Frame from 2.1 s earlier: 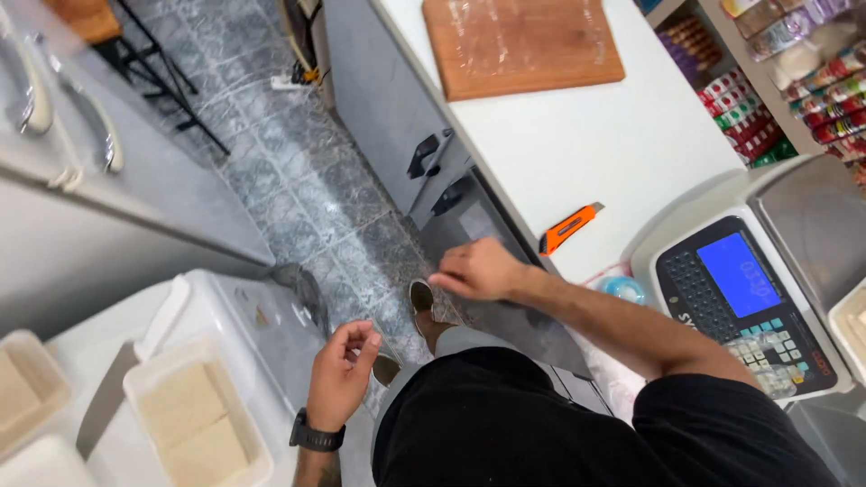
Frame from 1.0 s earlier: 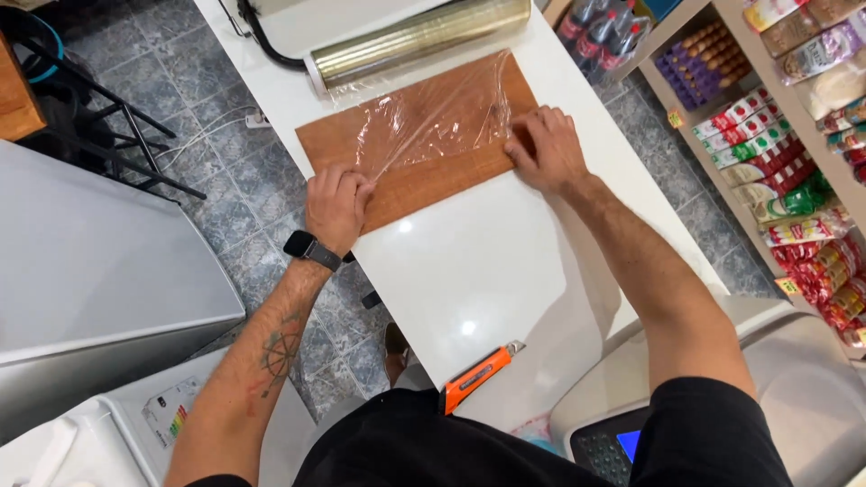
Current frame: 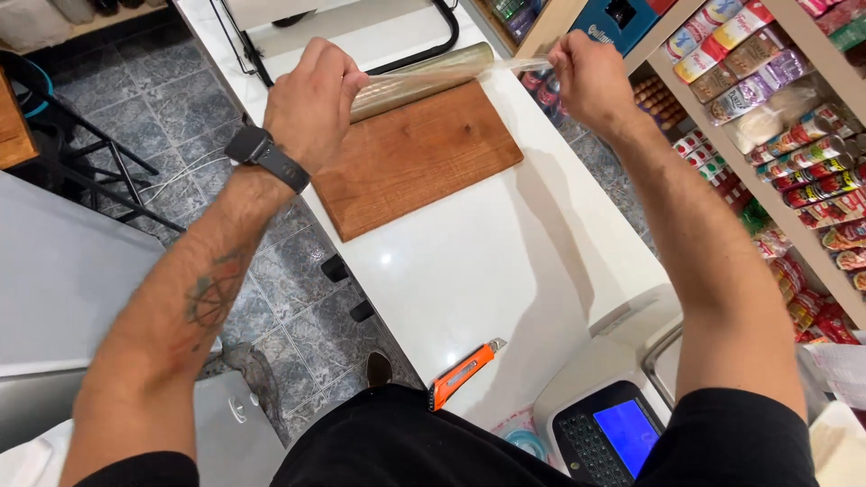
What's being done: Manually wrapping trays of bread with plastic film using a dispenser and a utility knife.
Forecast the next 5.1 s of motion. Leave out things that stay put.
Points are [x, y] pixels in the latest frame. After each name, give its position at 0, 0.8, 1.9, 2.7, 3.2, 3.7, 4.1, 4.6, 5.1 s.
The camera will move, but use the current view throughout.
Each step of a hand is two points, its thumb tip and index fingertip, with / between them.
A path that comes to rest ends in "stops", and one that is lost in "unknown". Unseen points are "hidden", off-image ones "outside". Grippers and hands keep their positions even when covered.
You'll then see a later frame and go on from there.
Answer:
white foam tray of sliced bread: outside outside outside outside [292, 268] [420, 140] stops
sheet of clear plastic film: [453, 74] [470, 247] [469, 251] [469, 251] [469, 251] [469, 251] [469, 251] [469, 251] [480, 262]
left hand: [366, 73]/[349, 81] [467, 358]/[468, 351] outside outside [226, 335]/[228, 320] [362, 166]/[361, 164] [367, 160]/[360, 162] [408, 244]/[400, 252] [478, 338]/[475, 361]
right hand: [560, 53]/[562, 67] [590, 295]/[590, 294] unknown

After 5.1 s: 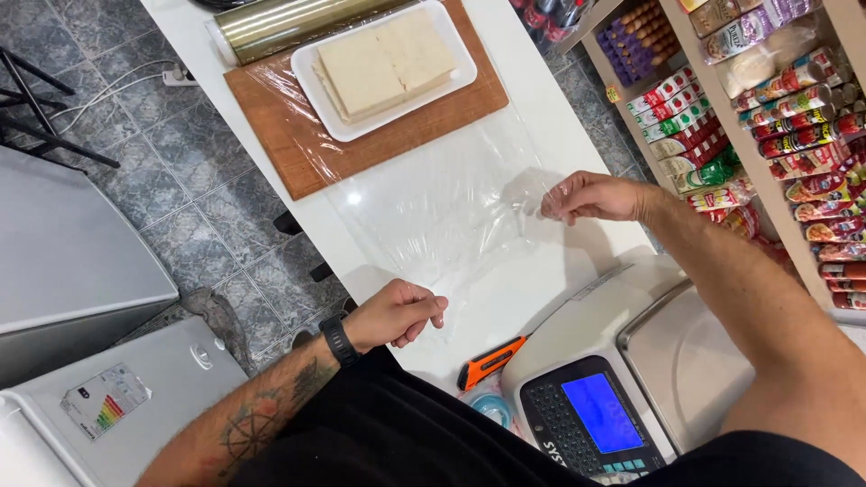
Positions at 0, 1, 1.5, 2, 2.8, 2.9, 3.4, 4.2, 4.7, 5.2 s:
white foam tray of sliced bread: [384, 69] [384, 69] [384, 69] [384, 69] [385, 63] [383, 59] [382, 86] [398, 114] [410, 221] [428, 251]
sheet of clear plastic film: [447, 216] outside outside outside [381, 41] [381, 37] [381, 76] [398, 115] [410, 221] [428, 251]
left hand: [441, 304]/[438, 326] outside outside outside [337, 17]/[342, 20] [353, 29]/outside [375, 77]/[362, 53] [304, 111]/[316, 126] [320, 222]/[332, 232] [342, 260]/[351, 275]
right hand: [551, 206]/[553, 212] outside outside outside outside outside outside [480, 96]/[486, 121] [493, 202]/[506, 226] [499, 224]/[506, 243]

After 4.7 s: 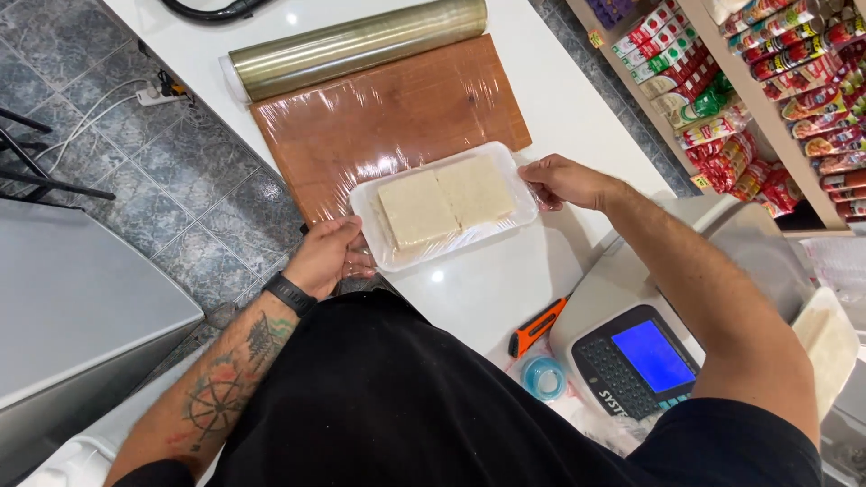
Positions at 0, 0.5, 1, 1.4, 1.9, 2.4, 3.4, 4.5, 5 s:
white foam tray of sliced bread: [442, 204] [462, 231] [465, 227] [465, 227] [465, 227] [465, 227] [466, 222] [436, 323] [469, 298]
orange utility knife: [537, 326] [537, 326] [552, 316] [544, 309] [524, 152] [275, 253] [483, 323] stops
sheet of clear plastic film: [442, 204] [462, 231] [466, 226] [466, 226] [466, 226] [466, 226] [466, 221] [436, 322] [469, 297]
left hand: [357, 219]/[368, 228] [382, 253]/[392, 266] [317, 225]/[330, 211] [458, 148]/[478, 136] [470, 135]/[500, 124] [473, 136]/[487, 130] [484, 139]/[512, 117] [486, 146]/[474, 144] [410, 272]/[429, 280]
right hand: [520, 172]/[537, 193] [526, 193]/[535, 210] [540, 308]/[555, 311] [513, 311]/[541, 313] [502, 150]/[533, 143] [239, 251]/[282, 225] [492, 217]/[499, 246] [430, 323]/[457, 312] [461, 308]/[504, 285]

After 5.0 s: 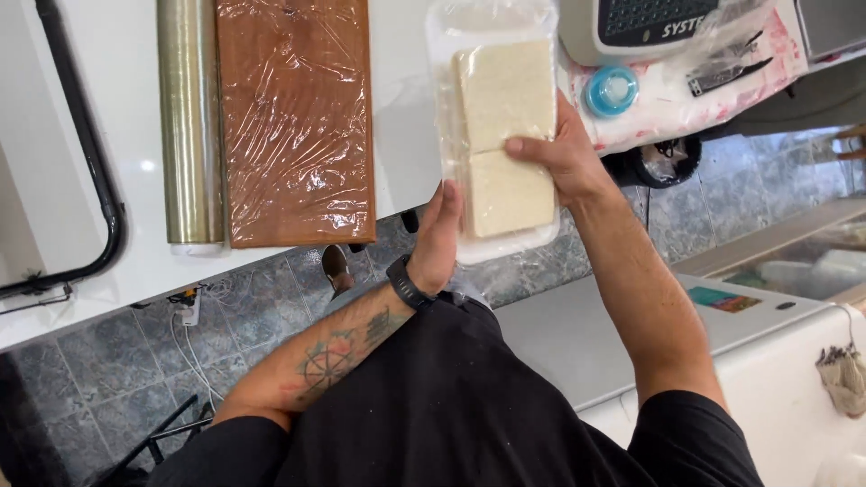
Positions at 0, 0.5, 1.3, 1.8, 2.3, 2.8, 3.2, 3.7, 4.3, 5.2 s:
white foam tray of sliced bread: [501, 133] [511, 306] [485, 328] [490, 335] [502, 329] [506, 328] [513, 332] [544, 216] [529, 269] [499, 324]
sheet of clear plastic film: [501, 133] [504, 300] [471, 323] [479, 328] [502, 329] [506, 328] [513, 332] [550, 208] [526, 259] [489, 319]
left hand: [446, 181]/[462, 164] [372, 234]/[394, 229] [375, 239]/[376, 245] [384, 233]/[379, 238] [459, 247]/[466, 254] [431, 268]/[443, 278] [491, 279]/[459, 305] [438, 237]/[467, 242] [442, 256]/[449, 250] [415, 296]/[395, 299]
right hand: [507, 148]/[509, 88] [522, 332]/[489, 280] [485, 291]/[451, 299] [498, 297]/[463, 305] [504, 285]/[474, 286] [506, 266]/[489, 282] [479, 265]/[459, 249] [475, 337]/[475, 283] [579, 249]/[532, 242] [515, 275]/[488, 271]

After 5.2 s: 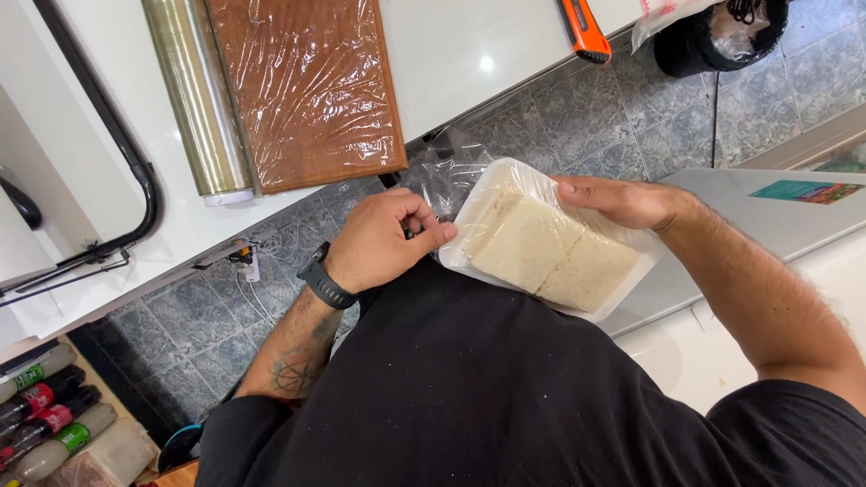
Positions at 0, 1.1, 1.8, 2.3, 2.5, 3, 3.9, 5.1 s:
white foam tray of sliced bread: [549, 243] [546, 263] [552, 263] [558, 263] [553, 260] [539, 268] [604, 193] outside
sheet of clear plastic film: [539, 238] [543, 257] [547, 258] [549, 259] [553, 260] [539, 268] [604, 193] outside
left hand: [453, 220]/[432, 227] [457, 169]/[464, 175] [452, 153]/[455, 169] [464, 154]/[473, 168] [487, 180]/[494, 191] [463, 202]/[474, 205] [520, 119]/[529, 170] outside
right hand: [565, 186]/[533, 186] [563, 199]/[531, 196] [570, 202]/[531, 205] [569, 204]/[526, 209] [563, 205]/[518, 208] [542, 223]/[501, 208] [647, 94]/[592, 97] outside

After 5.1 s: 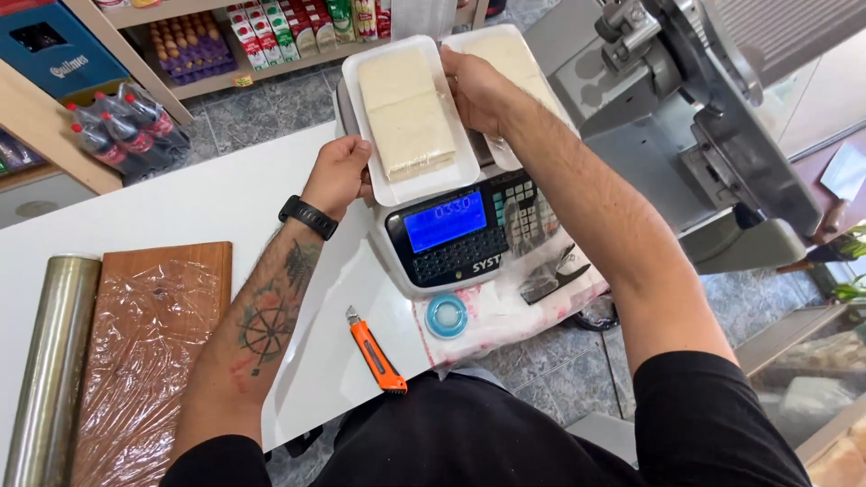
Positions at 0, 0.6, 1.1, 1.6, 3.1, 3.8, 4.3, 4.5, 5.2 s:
left hand: [367, 142]/[369, 160] [303, 382]/[345, 390] [464, 486]/[468, 486] outside outside outside outside outside outside

